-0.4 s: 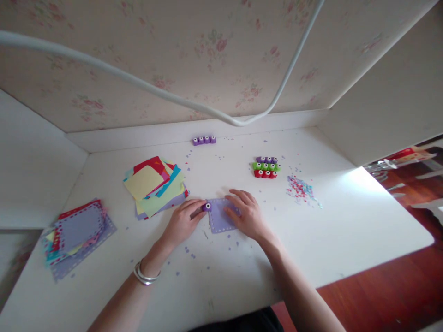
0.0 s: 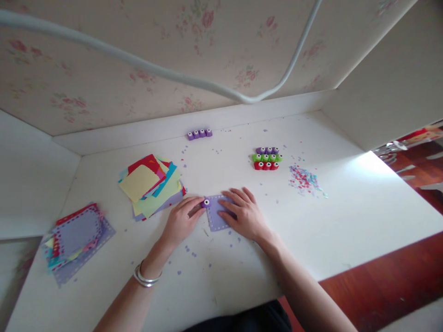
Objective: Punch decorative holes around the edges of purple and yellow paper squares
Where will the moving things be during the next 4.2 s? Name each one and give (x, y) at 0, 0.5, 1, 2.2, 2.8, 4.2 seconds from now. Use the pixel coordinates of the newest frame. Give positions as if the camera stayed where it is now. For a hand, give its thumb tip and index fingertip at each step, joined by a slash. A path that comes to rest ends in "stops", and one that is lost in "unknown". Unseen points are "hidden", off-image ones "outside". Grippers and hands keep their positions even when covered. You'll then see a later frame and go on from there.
purple craft punch: (206, 203) (206, 202) (208, 201) (185, 207) (230, 163) (252, 153)
left hand: (204, 209)/(206, 200) (205, 207)/(206, 198) (207, 200)/(209, 200) (188, 210)/(188, 203) (232, 166)/(233, 161) (176, 228)/(182, 221)
right hand: (222, 213)/(218, 203) (222, 213)/(219, 203) (222, 212)/(219, 203) (223, 212)/(219, 203) (223, 212)/(220, 201) (240, 198)/(233, 195)

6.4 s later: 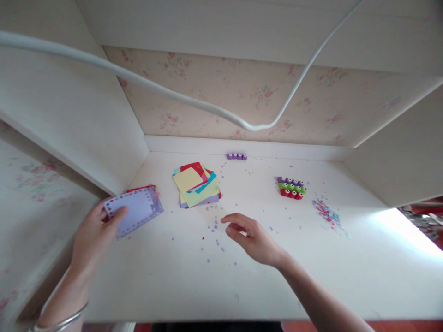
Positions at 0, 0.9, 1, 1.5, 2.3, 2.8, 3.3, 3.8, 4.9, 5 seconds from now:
yellow paper square: (188, 179) (188, 178) (188, 178) (189, 175) (258, 222) (298, 224) (303, 238) (268, 219) (276, 223) (277, 224)
purple paper confetti: (215, 235) (215, 235) (215, 235) (215, 235) (222, 227) (240, 231) (269, 235) stops
right hand: (228, 230)/(221, 225) (246, 250)/(238, 249) (252, 252)/(243, 251) (263, 239)/(254, 230) (270, 220)/(263, 215) (313, 229)/(308, 223) (318, 244)/(312, 236) (281, 223)/(276, 217) (288, 228)/(283, 221) (290, 228)/(284, 222)

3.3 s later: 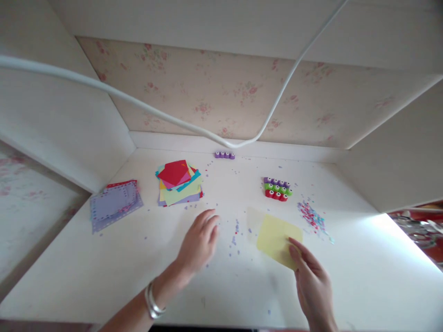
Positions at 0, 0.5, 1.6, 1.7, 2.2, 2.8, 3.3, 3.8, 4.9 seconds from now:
yellow paper square: (279, 242) (241, 220) (248, 224) (251, 226) (262, 229) (286, 231) (304, 239) (352, 275) (346, 273)
purple paper confetti: (235, 232) (235, 232) (235, 232) (235, 232) (235, 232) (247, 228) (238, 236) (295, 231) (285, 225)
left hand: (214, 228)/(219, 219) (124, 244)/(118, 232) (156, 217)/(152, 208) (167, 223)/(161, 212) (211, 216)/(204, 204) (241, 229)/(246, 217) (222, 231)/(218, 216) (308, 234)/(303, 223) (303, 248)/(300, 227)
right hand: (291, 248)/(289, 240) (254, 226)/(252, 219) (261, 231)/(258, 224) (262, 231)/(260, 225) (273, 237)/(270, 229) (299, 242)/(296, 234) (316, 249)/(315, 242) (373, 293)/(369, 284) (368, 292)/(367, 285)

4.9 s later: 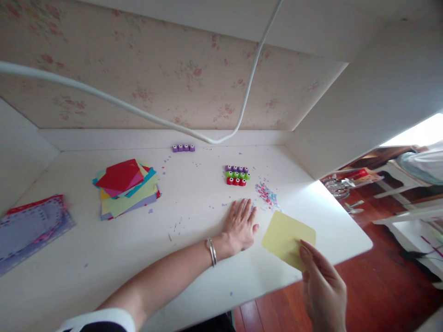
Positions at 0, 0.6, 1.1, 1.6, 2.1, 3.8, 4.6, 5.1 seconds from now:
yellow paper square: (289, 240) (290, 240) (259, 221) (275, 234) hidden (192, 231) stops
purple paper confetti: (242, 209) (252, 204) (247, 206) (241, 209) stops
left hand: (259, 226)/(256, 208) (252, 221)/(254, 212) (164, 222)/(155, 209) (243, 218)/(235, 202) (197, 195)/(202, 192) (109, 191)/(119, 180) (110, 184)/(125, 171) (122, 182)/(120, 170)
right hand: (303, 251)/(304, 244) (304, 250)/(303, 243) (270, 227)/(269, 220) (286, 242)/(287, 234) unknown

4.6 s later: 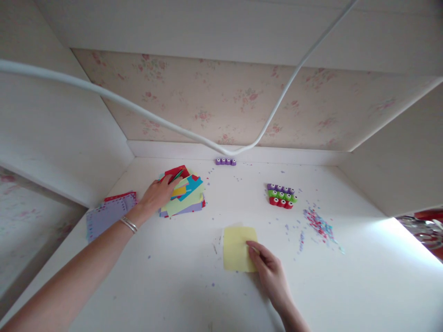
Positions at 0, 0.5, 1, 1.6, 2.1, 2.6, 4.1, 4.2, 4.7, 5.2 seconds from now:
left hand: (170, 188)/(180, 178) (178, 187)/(176, 176) (175, 187)/(176, 182) (160, 179)/(162, 175) (171, 192)/(172, 178) unknown

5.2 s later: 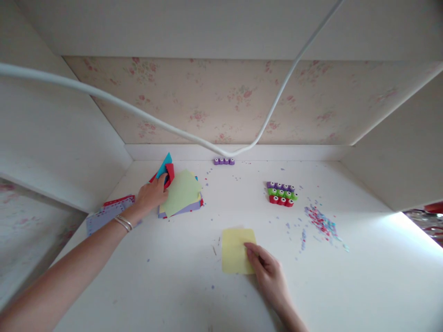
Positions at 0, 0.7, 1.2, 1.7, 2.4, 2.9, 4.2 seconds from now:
yellow paper square: (239, 251) (238, 251) (237, 252) (238, 251) (238, 251) (242, 249) (240, 236)
bunch of red, pink and blue papers: (173, 177) (170, 175) (166, 172) (195, 189) (199, 188) (199, 209) (179, 216)
paper stack with light green top sheet: (182, 194) (182, 194) (182, 194) (175, 183) (163, 181) stops
right hand: (249, 252)/(243, 248) (248, 252)/(242, 248) (248, 251)/(242, 248) (248, 252)/(242, 248) (248, 251)/(242, 248) (253, 247)/(247, 245) (249, 233)/(244, 232)

